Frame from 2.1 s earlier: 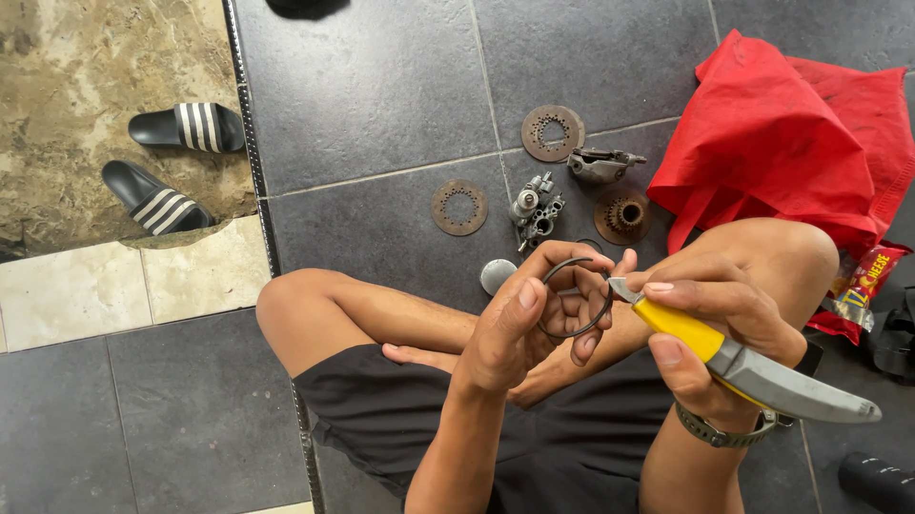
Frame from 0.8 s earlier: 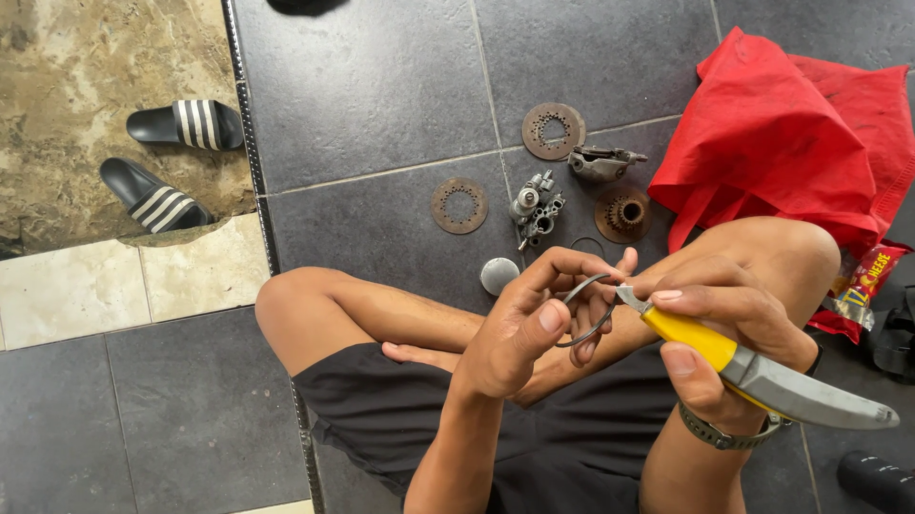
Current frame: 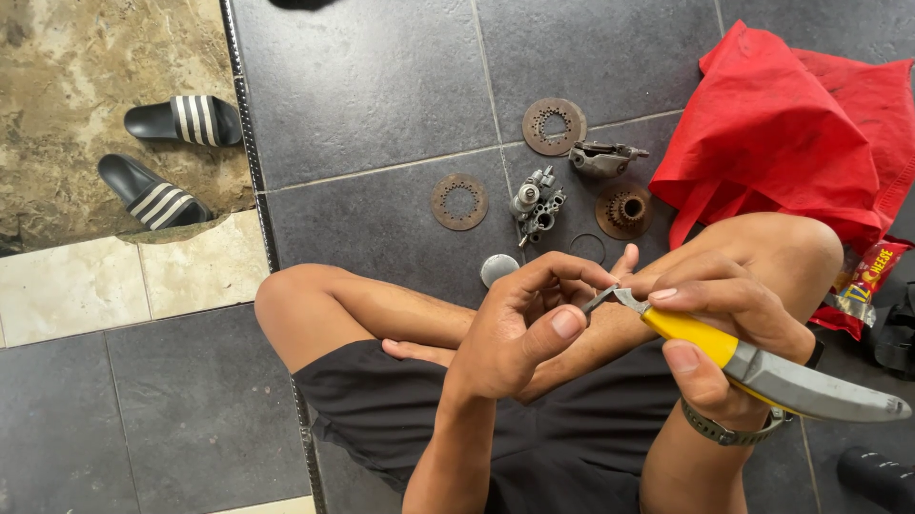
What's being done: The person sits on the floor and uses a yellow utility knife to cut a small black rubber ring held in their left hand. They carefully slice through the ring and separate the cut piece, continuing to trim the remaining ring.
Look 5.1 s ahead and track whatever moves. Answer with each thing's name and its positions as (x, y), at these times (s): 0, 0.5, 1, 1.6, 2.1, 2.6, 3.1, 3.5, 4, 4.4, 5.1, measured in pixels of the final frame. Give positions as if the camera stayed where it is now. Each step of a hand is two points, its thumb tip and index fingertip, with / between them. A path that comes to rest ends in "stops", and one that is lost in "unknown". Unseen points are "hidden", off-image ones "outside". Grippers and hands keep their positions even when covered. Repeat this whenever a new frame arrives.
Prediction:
yellow and grey utility knife: (753, 364) (749, 363) (750, 362) (776, 360) (818, 351) (782, 377) (747, 384) (734, 380) (730, 383) (738, 389) (735, 369)
thin black ring: (593, 303) (592, 305) (591, 305) (569, 300) (593, 308) (611, 305) (612, 307) (621, 301) (623, 300) (624, 296) (629, 276)
left hand: (581, 312)/(609, 287) (577, 312)/(605, 292) (579, 312)/(601, 292) (539, 265)/(613, 291) (556, 308)/(639, 275) (572, 327)/(637, 253) (568, 326)/(627, 257) (576, 322)/(584, 313) (577, 323)/(579, 313) (578, 314)/(579, 308) (592, 287)/(599, 271)
right hand: (673, 337)/(665, 296) (669, 338)/(658, 299) (665, 338)/(655, 300) (699, 336)/(704, 288) (799, 331)/(755, 298) (713, 341)/(732, 317) (666, 357)/(682, 325) (656, 347)/(680, 323) (651, 355)/(673, 330) (661, 359)/(692, 334) (666, 308)/(698, 295)

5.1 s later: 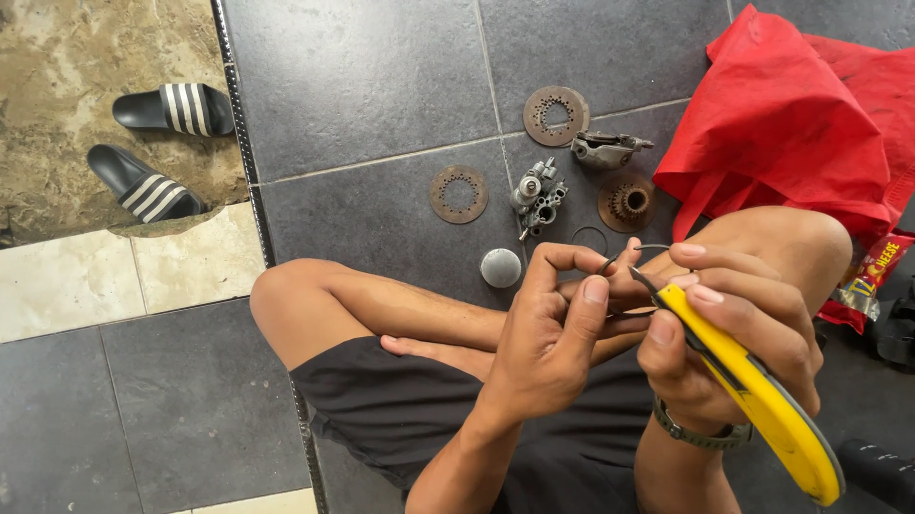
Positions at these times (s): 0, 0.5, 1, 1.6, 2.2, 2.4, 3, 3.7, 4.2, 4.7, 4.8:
yellow and grey utility knife: (746, 377) (736, 365) (731, 363) (725, 364) (695, 395) (686, 406) (711, 401) (720, 389) (733, 385) (762, 376) (765, 373)
thin black ring: (636, 278) (630, 282) (630, 282) (626, 282) (627, 284) (630, 288) (631, 279) (632, 279) (630, 274) (652, 300) (654, 296)
left hand: (597, 289)/(604, 272) (602, 291)/(629, 277) (602, 290)/(628, 277) (598, 289)/(622, 271) (606, 301)/(628, 281) (608, 308)/(633, 280) (606, 308)/(631, 293) (610, 304)/(635, 278) (608, 303)/(629, 282) (624, 319)/(652, 301) (628, 322)/(642, 304)
right hand: (674, 313)/(708, 300) (652, 305)/(684, 285) (650, 304)/(681, 285) (647, 302)/(676, 285) (631, 328)/(667, 326) (627, 335)/(664, 343) (649, 335)/(688, 333) (650, 328)/(683, 319) (659, 315)/(696, 310) (685, 308)/(720, 301) (696, 303)/(728, 296)

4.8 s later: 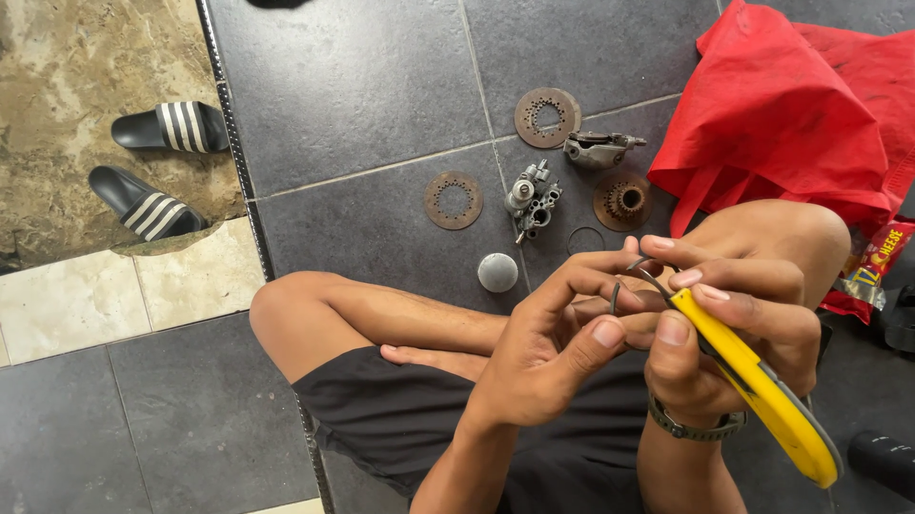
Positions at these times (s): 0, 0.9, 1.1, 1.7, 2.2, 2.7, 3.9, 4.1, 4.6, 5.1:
yellow and grey utility knife: (755, 374) (738, 369) (736, 369) (734, 373) (729, 369) (726, 370) (752, 375) (764, 376) (804, 374) (788, 383)
thin black ring: (642, 300) (634, 288) (633, 288) (630, 288) (628, 287) (628, 288) (627, 300) (624, 306) (615, 293) (617, 305)
left hand: (616, 327)/(630, 308) (625, 330)/(617, 257) (621, 329)/(613, 258) (617, 327)/(611, 259) (613, 325)/(609, 259) (613, 325)/(608, 259) (597, 326)/(608, 266) (592, 327)/(610, 265) (614, 337)/(617, 241) (630, 353)/(613, 259)
right hand: (684, 305)/(716, 297) (659, 295)/(690, 293) (657, 295)/(686, 297) (657, 305)/(692, 299) (651, 308)/(678, 302) (650, 304)/(685, 299) (678, 324)/(703, 302) (689, 325)/(720, 303) (743, 328)/(768, 303) (719, 351)/(746, 318)

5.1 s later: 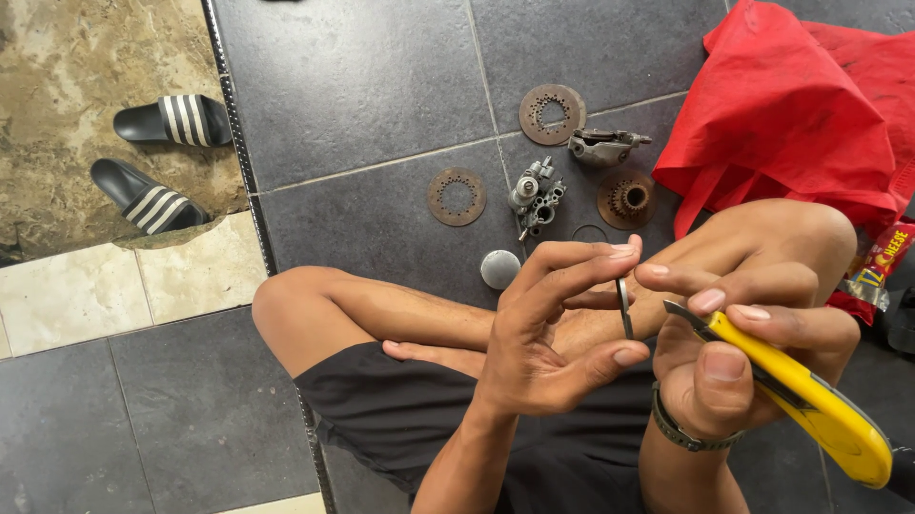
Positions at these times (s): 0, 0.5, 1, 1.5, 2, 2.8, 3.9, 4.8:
yellow and grey utility knife: (796, 384) (795, 383) (790, 382) (792, 379) (798, 362) (793, 360) (794, 345) (775, 357)
thin black ring: (625, 304) (630, 304) (629, 302) (627, 302) (609, 299) (609, 289) (605, 285) (586, 288)
left hand: (638, 352)/(622, 258) (642, 348)/(630, 260) (643, 347)/(627, 258) (641, 343)/(623, 258) (627, 335)/(602, 262) (624, 315)/(598, 249) (625, 307)/(597, 241) (610, 324)/(589, 249)
right hand: (727, 351)/(754, 319) (724, 349)/(748, 320) (715, 346)/(741, 318) (720, 346)/(740, 316) (722, 333)/(732, 304) (705, 323)/(719, 300) (715, 302)/(721, 280) (696, 321)/(704, 294)

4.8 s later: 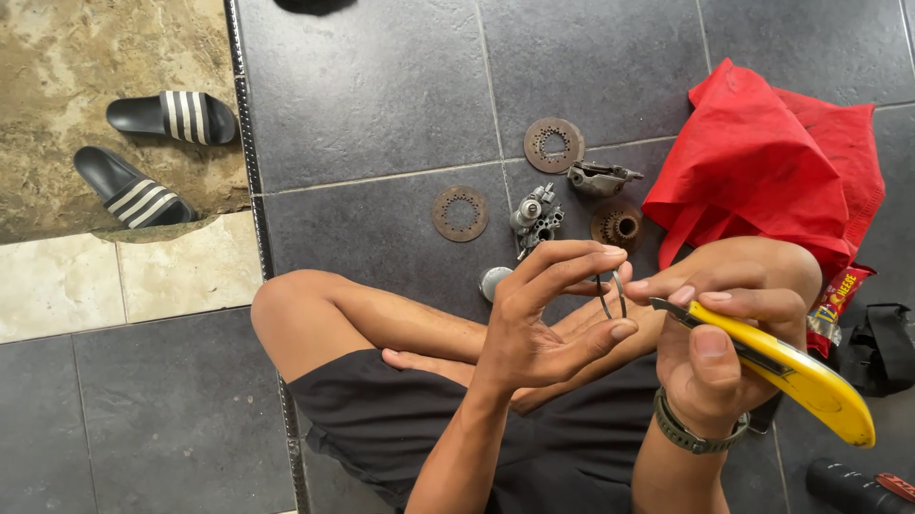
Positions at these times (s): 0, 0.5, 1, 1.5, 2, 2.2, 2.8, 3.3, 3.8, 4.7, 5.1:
yellow and grey utility knife: (775, 360) (774, 358) (776, 356) (784, 350) (790, 347) (786, 350) (741, 366) (781, 365) (770, 384) (763, 368) (750, 378)
thin black ring: (610, 293) (612, 291) (614, 292) (612, 290) (620, 289) (620, 287) (618, 288) (625, 298) (627, 301) (630, 306) (635, 318)
left hand: (631, 326)/(615, 257) (631, 322)/(616, 256) (634, 321)/(617, 256) (626, 323)/(612, 255) (641, 315)/(622, 255) (641, 309)/(621, 255) (634, 317)/(621, 254) (641, 328)/(631, 261) (648, 328)/(630, 262) (642, 338)/(635, 269) (624, 347)/(640, 283)
right hand: (706, 327)/(712, 304) (702, 325)/(710, 303) (707, 322)/(712, 302) (718, 317)/(722, 295) (728, 311)/(729, 290) (712, 312)/(718, 294) (750, 378)/(731, 293) (709, 314)/(705, 288) (685, 316)/(697, 307) (686, 321)/(695, 306) (667, 339)/(700, 324)

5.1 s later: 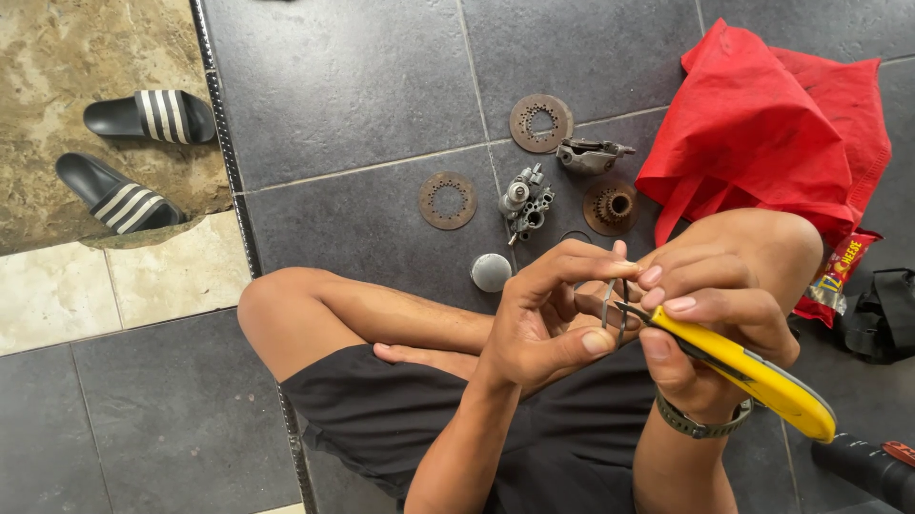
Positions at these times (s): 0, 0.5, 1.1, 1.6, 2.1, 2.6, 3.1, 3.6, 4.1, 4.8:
yellow and grey utility knife: (736, 364) (728, 364) (730, 368) (727, 364) (778, 410) (831, 507) (784, 423) (764, 370) (766, 400) (824, 449)
thin black ring: (615, 307) (615, 310) (616, 309) (614, 308) (663, 336) (711, 407) (676, 350) (665, 307) (650, 330) (656, 367)
left hand: (604, 338)/(620, 269) (603, 338)/(622, 272) (604, 340)/(623, 274) (600, 337)/(623, 272) (641, 370)/(672, 302) (682, 441)/(728, 369) (652, 386)/(692, 318) (642, 340)/(672, 282) (633, 361)/(665, 293) (630, 390)/(684, 301)
right hand: (650, 326)/(684, 309) (644, 324)/(671, 312) (647, 326)/(672, 316) (643, 329)/(667, 315) (682, 370)/(707, 353) (727, 445)/(754, 429) (692, 386)/(716, 368) (674, 338)/(695, 323) (679, 353)/(705, 336) (758, 403)/(797, 378)

